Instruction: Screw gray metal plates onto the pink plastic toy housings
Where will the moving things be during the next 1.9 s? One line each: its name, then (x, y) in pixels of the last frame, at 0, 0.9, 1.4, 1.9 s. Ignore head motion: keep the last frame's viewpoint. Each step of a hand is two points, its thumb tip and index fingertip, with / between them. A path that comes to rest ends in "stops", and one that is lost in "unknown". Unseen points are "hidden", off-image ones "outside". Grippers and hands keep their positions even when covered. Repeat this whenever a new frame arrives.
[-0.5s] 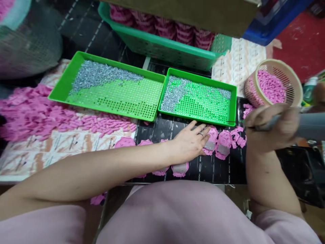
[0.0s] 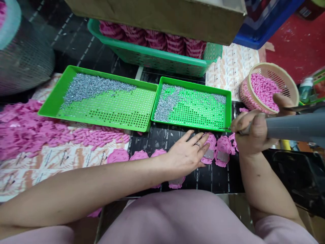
gray electric screwdriver: (289, 127) (275, 164) (282, 123) (295, 135)
left hand: (205, 164)/(209, 144) (202, 169)/(210, 154) stops
right hand: (258, 117)/(246, 127) (293, 163)/(259, 162) (255, 107)/(243, 124) (279, 117)/(259, 133)

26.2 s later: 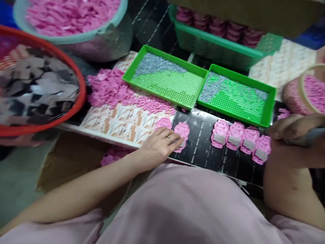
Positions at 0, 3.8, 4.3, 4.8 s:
gray electric screwdriver: (311, 137) (299, 106) (285, 119) (265, 136)
pink toy housing with gray plate: (181, 136) (211, 124) stops
left hand: (178, 144)/(185, 139) (207, 130)/(208, 129) stops
right hand: outside/(302, 140) (303, 97)/(286, 102) unknown

